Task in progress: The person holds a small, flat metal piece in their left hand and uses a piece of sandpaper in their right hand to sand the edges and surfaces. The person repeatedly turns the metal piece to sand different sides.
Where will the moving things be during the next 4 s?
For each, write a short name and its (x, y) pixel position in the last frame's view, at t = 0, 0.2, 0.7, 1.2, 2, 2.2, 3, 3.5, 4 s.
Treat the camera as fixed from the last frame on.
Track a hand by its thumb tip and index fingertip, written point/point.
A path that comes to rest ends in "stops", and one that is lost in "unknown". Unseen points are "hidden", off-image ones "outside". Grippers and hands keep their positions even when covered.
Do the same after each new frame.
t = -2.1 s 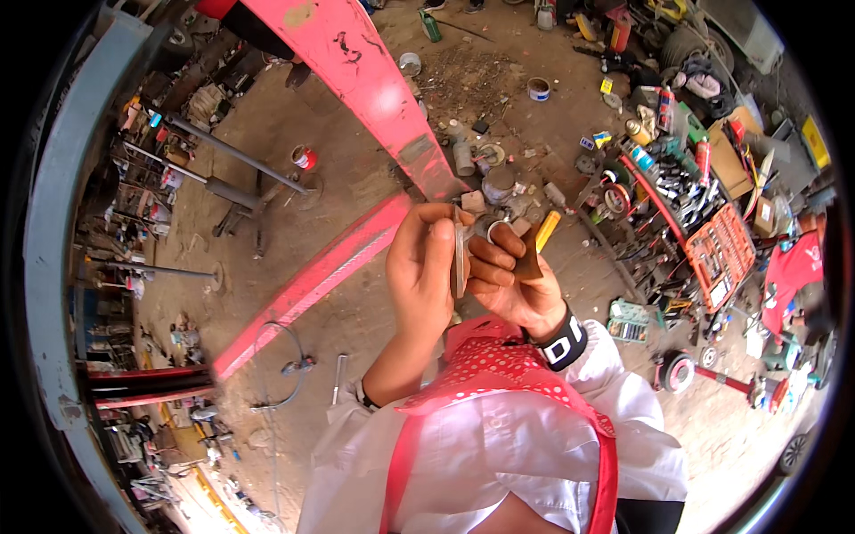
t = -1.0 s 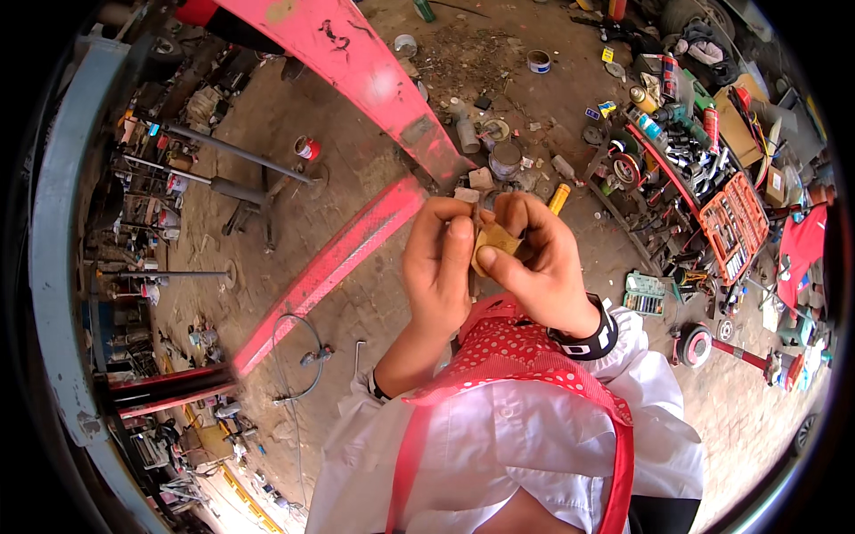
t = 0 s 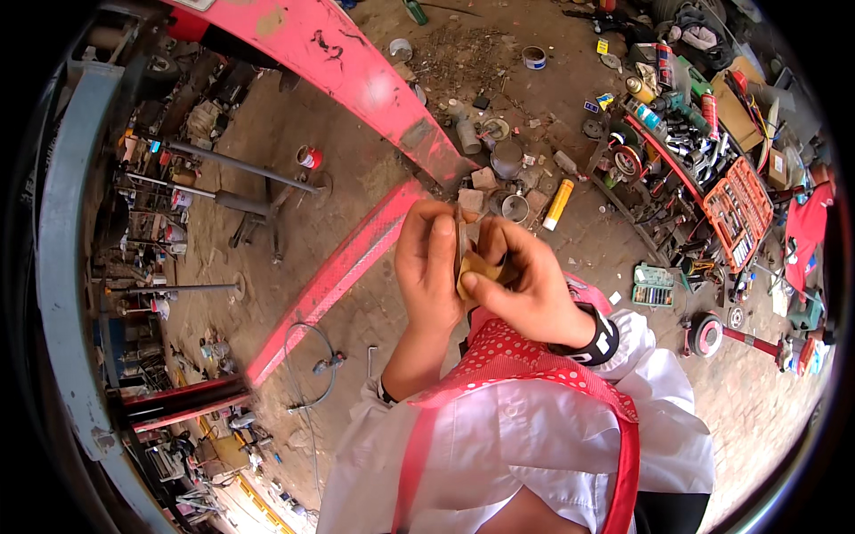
small flat metal piece: (460, 243) (456, 250) (458, 250) (455, 247) (455, 246) (467, 258) (443, 251) (478, 236) (473, 246)
piece of tan sandpaper: (478, 270) (478, 253) (476, 238) (472, 252) (472, 246) (484, 207) (495, 213) (498, 200) (495, 201)
left hand: (441, 219)/(456, 214) (437, 220)/(451, 217) (434, 220)/(450, 216) (434, 215)/(447, 213) (438, 217)/(447, 212) (447, 220)/(459, 218) (412, 214)/(432, 205) (478, 257)/(461, 239) (475, 261)/(462, 233)
right hand: (470, 272)/(497, 259) (467, 268)/(493, 254) (468, 256)/(488, 241) (466, 251)/(488, 238) (465, 244)/(486, 234) (472, 207)/(496, 201) (498, 219)/(494, 223) (507, 205)/(494, 211) (503, 208)/(490, 210)

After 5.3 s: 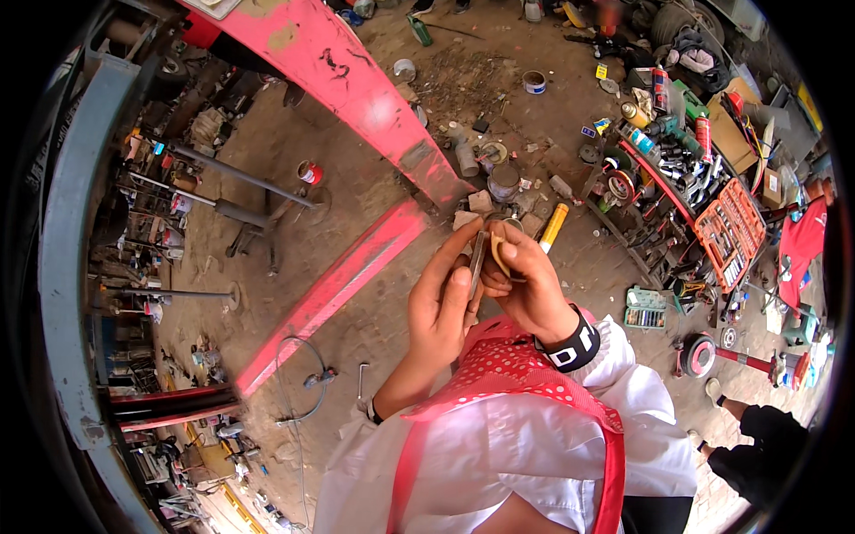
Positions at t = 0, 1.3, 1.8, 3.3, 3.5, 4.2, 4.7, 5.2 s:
small flat metal piece: (477, 263) hidden (529, 268) (449, 310) (418, 301) (415, 288) (413, 278) (429, 290)
piece of tan sandpaper: (500, 254) (634, 255) (536, 256) (455, 290) (420, 286) (420, 245) (428, 283) (477, 255)
left hand: (464, 267)/(472, 225) (618, 272)/(629, 231) (523, 274)/(522, 229) (432, 303)/(443, 261) (409, 312)/(411, 276) (408, 256)/(403, 222) (409, 291)/(414, 251) (411, 296)/(422, 250)
right hand: (510, 239)/(503, 258) (639, 260)/(629, 246) (543, 241)/(551, 252) (457, 270)/(473, 279) (421, 280)/(440, 290) (416, 230)/(420, 233) (422, 265)/(437, 275) (475, 233)/(475, 257)

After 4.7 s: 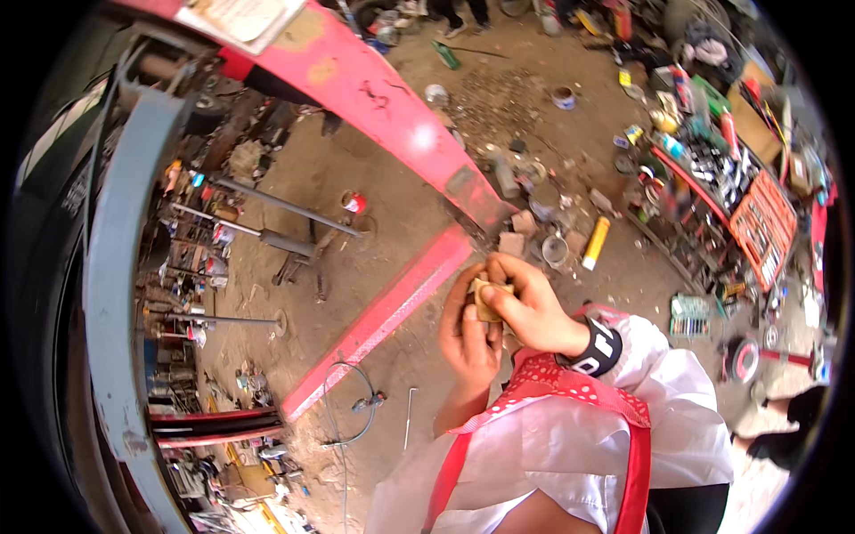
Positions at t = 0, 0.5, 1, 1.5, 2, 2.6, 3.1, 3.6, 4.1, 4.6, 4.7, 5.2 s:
small flat metal piece: (474, 296) (491, 306) (494, 316) (489, 321) (494, 307) hidden hidden (372, 420) (368, 464) (375, 475) (365, 468) (363, 477)
piece of tan sandpaper: (489, 300) (534, 271) (513, 307) (505, 307) (512, 299) (525, 252) (486, 308) (375, 416) (368, 446) (367, 462) (370, 466) (356, 464)
left hand: (471, 308)/(474, 271) (476, 312)/(482, 269) (481, 323)/(485, 285) (477, 333)/(478, 291) (483, 319)/(483, 283) (509, 284)/(500, 250) (472, 336)/(460, 304) (374, 431)/(362, 402) (355, 467)/(354, 438) (362, 477)/(358, 449) (360, 474)/(356, 448) (352, 477)/(347, 454)
right hand: (483, 283)/(497, 292) (530, 250)/(532, 273) (510, 302)/(517, 306) (497, 299)/(510, 303) (500, 297)/(516, 298) (518, 247)/(527, 251) (478, 299)/(484, 300) (366, 411)/(379, 412) (363, 447)/(374, 448) (359, 462)/(372, 463) (360, 463)/(373, 464) (348, 462)/(360, 464)

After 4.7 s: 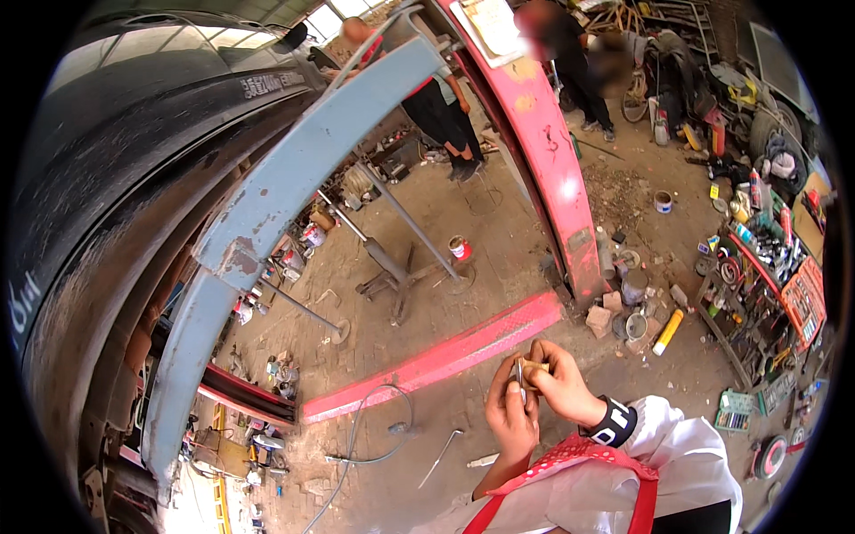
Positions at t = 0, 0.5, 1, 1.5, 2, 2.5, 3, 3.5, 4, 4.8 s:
small flat metal piece: (520, 380) (506, 398) (545, 395) (583, 352) (583, 346) (588, 344) (585, 340) (582, 336) (573, 355) (583, 333)
piece of tan sandpaper: (533, 371) (511, 376) (552, 369) (616, 316) (597, 346) (592, 333) (590, 333) (587, 334) (578, 349) (589, 326)
left hand: (514, 385)/(516, 359) (496, 394)/(499, 368) (532, 390)/(533, 363) (574, 356)/(575, 328) (575, 351)/(574, 330) (582, 346)/(584, 330) (571, 350)/(572, 331) (578, 345)/(579, 327) (569, 358)/(568, 339) (585, 343)/(581, 327)
right hand: (526, 366)/(536, 370) (503, 372)/(514, 377) (546, 369)/(559, 370) (613, 313)/(622, 320) (589, 338)/(602, 341) (587, 324)/(595, 334) (578, 325)/(587, 335) (586, 324)/(595, 333) (577, 340)/(587, 346) (591, 325)/(599, 333)

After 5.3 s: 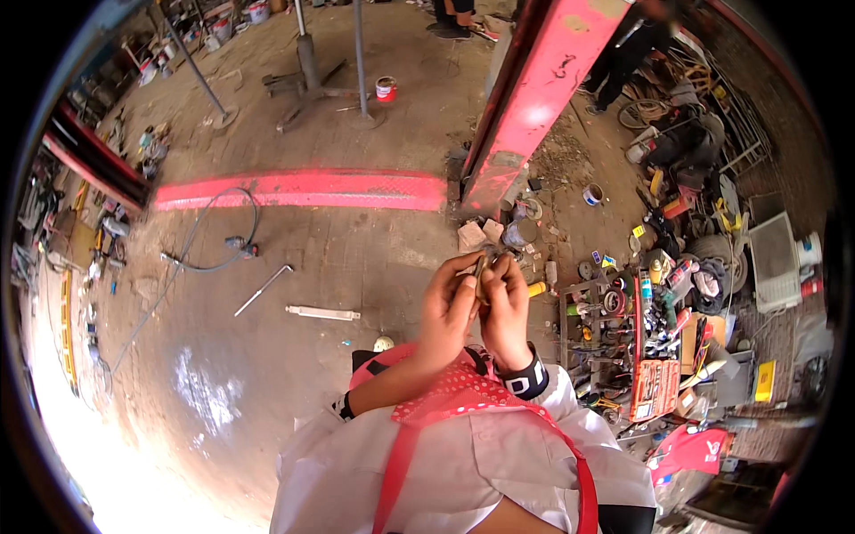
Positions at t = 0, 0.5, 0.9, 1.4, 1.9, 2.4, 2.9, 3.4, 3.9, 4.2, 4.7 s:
small flat metal piece: (478, 271) (494, 288) (484, 291) (469, 291) (514, 314) (525, 304) (528, 286) (509, 285) (503, 286) (501, 290) (511, 299)
piece of tan sandpaper: (486, 278) (512, 257) (519, 283) (509, 293) (526, 333) (543, 321) (534, 297) (530, 311) (520, 316) (526, 333) (523, 333)
left hand: (471, 281)/(479, 260) (486, 285)/(498, 267) (480, 281)/(495, 266) (487, 302)/(488, 270) (502, 325)/(516, 311) (504, 327)/(530, 320) (507, 308)/(527, 286) (518, 292)/(516, 284) (516, 290)/(524, 285) (503, 270)/(522, 278) (511, 286)/(514, 278)
right hand: (489, 265)/(495, 280) (522, 244)/(521, 259) (525, 276)/(519, 270) (518, 306)/(517, 294) (528, 333)/(531, 330) (552, 310)/(545, 292) (540, 299)/(545, 282) (557, 297)/(535, 288) (545, 305)/(540, 301) (538, 305)/(533, 306) (530, 303)/(519, 291)

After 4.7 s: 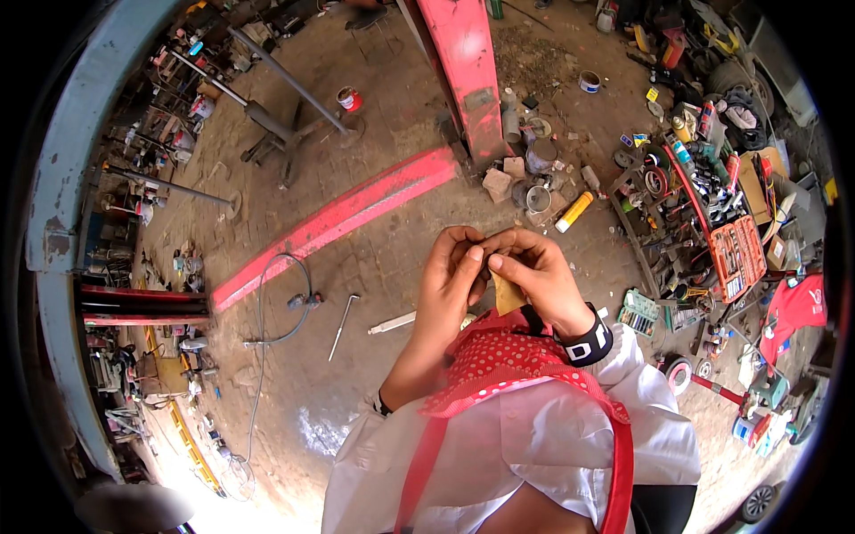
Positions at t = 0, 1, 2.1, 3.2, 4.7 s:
small flat metal piece: (482, 260) (501, 269) (488, 290) (486, 288) (494, 286)
piece of tan sandpaper: (506, 291) (518, 290) (517, 290) (508, 317) (515, 309)
left hand: (473, 248)/(478, 236) (506, 317)/(494, 234) (486, 327)/(490, 248) (476, 330)/(487, 252) (493, 324)/(490, 245)
right hand: (497, 258)/(484, 249) (510, 255)/(502, 253) (497, 279)/(509, 281) (483, 298)/(505, 308) (503, 288)/(510, 297)

